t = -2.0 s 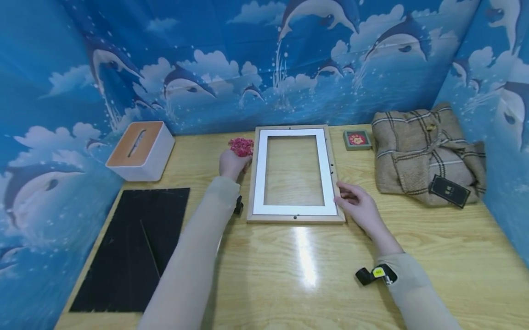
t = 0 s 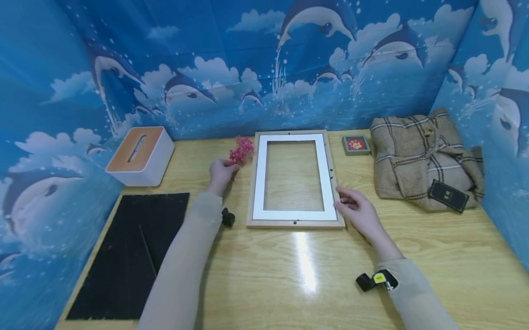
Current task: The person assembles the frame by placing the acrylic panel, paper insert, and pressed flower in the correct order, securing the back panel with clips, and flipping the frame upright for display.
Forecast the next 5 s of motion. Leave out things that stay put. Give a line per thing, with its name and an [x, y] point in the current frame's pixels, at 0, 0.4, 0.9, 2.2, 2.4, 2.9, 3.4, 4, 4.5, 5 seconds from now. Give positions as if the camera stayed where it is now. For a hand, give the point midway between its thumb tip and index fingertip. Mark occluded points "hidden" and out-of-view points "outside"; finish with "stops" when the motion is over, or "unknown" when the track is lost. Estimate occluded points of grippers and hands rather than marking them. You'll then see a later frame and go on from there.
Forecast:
pink pressed flower sprig: [241, 151] [240, 150] [263, 149] [294, 167] [293, 167] [291, 170] stops
left hand: [236, 166] [236, 165] [259, 167] [289, 181] [285, 180] [288, 187] [286, 188] [260, 189] [213, 202] [162, 218]
right hand: [337, 195] [336, 195] [337, 195] [337, 195] [336, 195] [336, 195] [336, 195] [337, 195] [335, 195] [297, 206]

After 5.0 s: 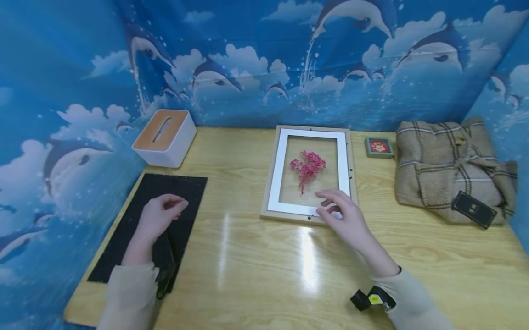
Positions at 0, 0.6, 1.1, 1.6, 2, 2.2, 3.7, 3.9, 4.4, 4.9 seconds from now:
black frame back panel with stand: [152, 226] [152, 226] [157, 228] [165, 227] [178, 223] [184, 224] [245, 191] [254, 187] [294, 179] [315, 171]
left hand: [184, 201] [143, 216] [145, 222] [154, 222] [160, 217] [165, 215] [199, 198] [211, 195] [248, 186] [272, 179]
right hand: [316, 203] [230, 227] [201, 230] [203, 227] [204, 223] [210, 218] [283, 185] [295, 181] [333, 173] [355, 168]

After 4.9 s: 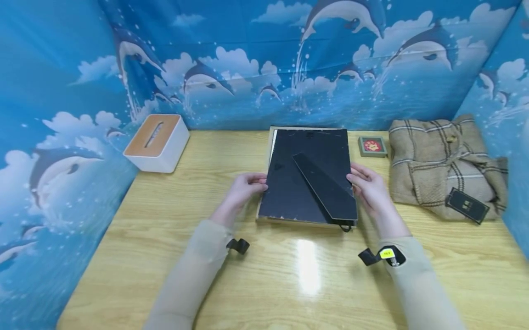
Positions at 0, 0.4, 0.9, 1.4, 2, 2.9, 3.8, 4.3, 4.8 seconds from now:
left hand: [266, 181] [271, 181] [268, 181] [268, 180] [269, 178] [270, 178] [273, 175] [270, 169] [271, 167]
right hand: [349, 168] [349, 164] [344, 164] [342, 165] [340, 165] [337, 167] [337, 171] stops

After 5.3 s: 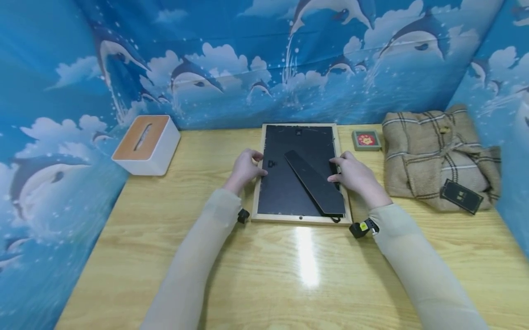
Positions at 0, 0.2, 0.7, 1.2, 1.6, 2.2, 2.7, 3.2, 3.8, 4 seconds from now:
right hand: [329, 169] [329, 169] [329, 169] [329, 169] [330, 169] [330, 155] [332, 149] stops

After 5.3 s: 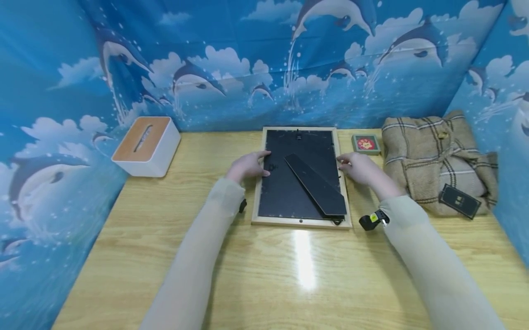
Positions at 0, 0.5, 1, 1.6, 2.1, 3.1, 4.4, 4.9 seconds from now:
right hand: [338, 162] [338, 180] [335, 181] [335, 181] [337, 178] [305, 214] stops

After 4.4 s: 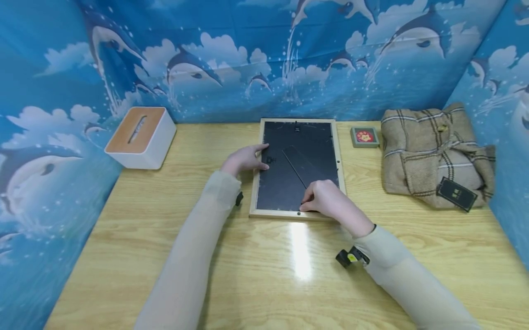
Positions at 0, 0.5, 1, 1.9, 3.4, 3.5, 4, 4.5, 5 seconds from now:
right hand: [300, 208] [302, 208] [303, 207] [343, 171] [329, 151] [322, 147] [305, 132] stops

